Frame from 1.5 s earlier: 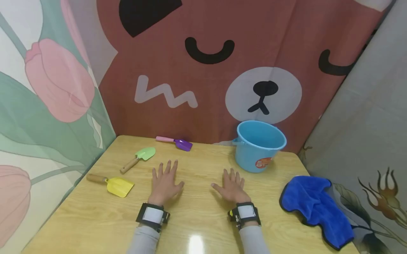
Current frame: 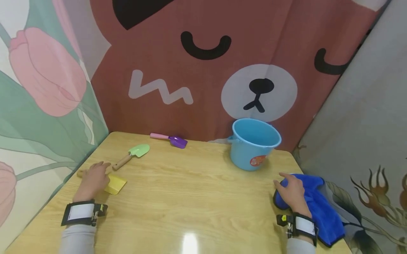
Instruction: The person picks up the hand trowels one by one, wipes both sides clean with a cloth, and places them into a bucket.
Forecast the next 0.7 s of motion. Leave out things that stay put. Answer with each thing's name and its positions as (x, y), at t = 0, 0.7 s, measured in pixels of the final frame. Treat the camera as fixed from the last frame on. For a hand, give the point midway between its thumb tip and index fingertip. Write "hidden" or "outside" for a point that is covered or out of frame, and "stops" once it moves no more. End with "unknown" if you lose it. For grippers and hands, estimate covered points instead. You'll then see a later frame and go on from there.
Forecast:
left hand: (108, 171) (96, 181)
right hand: (279, 178) (293, 194)

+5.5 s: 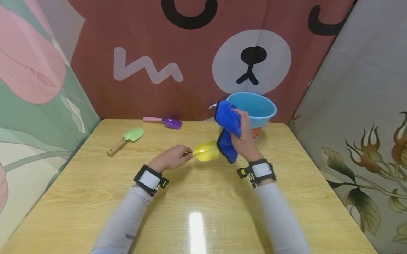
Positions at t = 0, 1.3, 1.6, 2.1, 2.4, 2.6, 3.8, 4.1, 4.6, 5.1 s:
yellow trowel with wooden handle: (196, 152) (194, 156) (192, 157) (188, 156) (189, 157) (192, 157) (193, 151) (193, 148) stops
blue cloth with black trim: (228, 129) (209, 142) (205, 147) (202, 152) (204, 150) (205, 149) (212, 131) (207, 130) (204, 135) (201, 138)
left hand: (196, 156) (196, 162) (194, 162) (192, 161) (191, 161) (188, 164) (190, 156) (192, 153) (192, 151) (189, 153)
right hand: (233, 117) (214, 139) (208, 148) (205, 150) (207, 147) (208, 146) (217, 124) (211, 121) (208, 126) (205, 130)

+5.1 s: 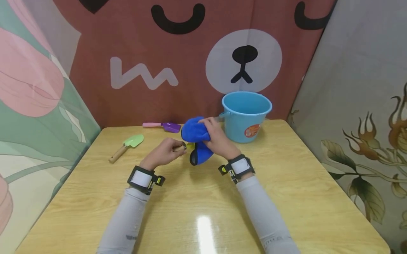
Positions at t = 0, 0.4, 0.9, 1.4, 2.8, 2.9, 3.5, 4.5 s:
yellow trowel with wooden handle: (189, 147) (187, 145) (182, 145) (184, 146) (175, 146) (176, 146) (180, 144) (181, 145)
left hand: (186, 154) (185, 151) (181, 150) (182, 152) (181, 151) (179, 152) stops
right hand: (201, 130) (203, 136) (196, 147) (199, 141) (199, 147) (200, 147) (204, 145) (204, 140)

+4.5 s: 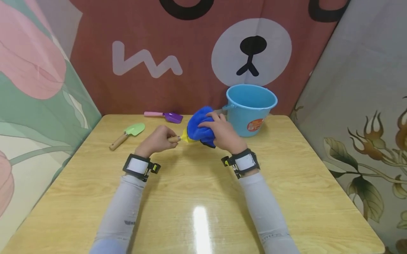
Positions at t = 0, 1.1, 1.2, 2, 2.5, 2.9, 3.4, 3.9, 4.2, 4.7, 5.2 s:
yellow trowel with wooden handle: (184, 137) (177, 141) (177, 141) (177, 141) (178, 140) (182, 140) (182, 137) (182, 138) (184, 138) (178, 139) (176, 139)
blue cloth with black trim: (202, 128) (192, 135) (191, 135) (193, 135) (195, 133) (198, 133) (202, 131) (211, 129) (205, 127) (195, 133) (191, 134)
right hand: (208, 133) (195, 144) (195, 145) (199, 145) (200, 142) (204, 141) (208, 139) (216, 134) (213, 132) (201, 139) (195, 143)

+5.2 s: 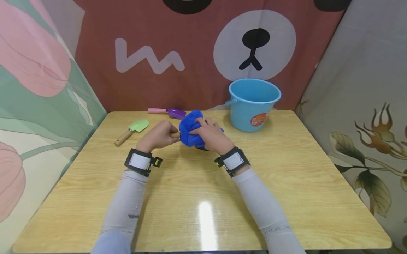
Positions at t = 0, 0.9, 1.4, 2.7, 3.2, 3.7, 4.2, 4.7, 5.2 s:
blue cloth with black trim: (193, 130) (195, 130) (199, 128) (213, 122) (212, 105) (196, 112) (192, 122) (195, 123) (202, 122)
right hand: (197, 139) (200, 138) (204, 135) (220, 123) (216, 107) (199, 116) (195, 128) (198, 128) (206, 126)

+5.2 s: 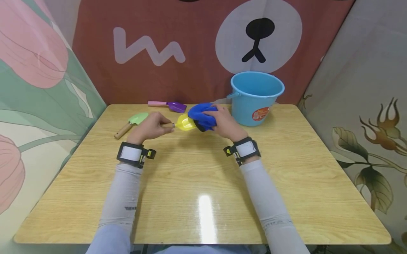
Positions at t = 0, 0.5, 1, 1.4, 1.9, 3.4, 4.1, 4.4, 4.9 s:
yellow trowel with wooden handle: (179, 124) (167, 118) (175, 111) (184, 111) (188, 115) (182, 122) (178, 116) (181, 116) (187, 117)
left hand: (175, 130) (163, 126) (172, 119) (181, 120) (185, 124) (176, 131) (173, 124) (175, 124) (180, 127)
right hand: (207, 120) (215, 116) (214, 112) (210, 117) (204, 121) (209, 115) (211, 115) (208, 117) (205, 121)

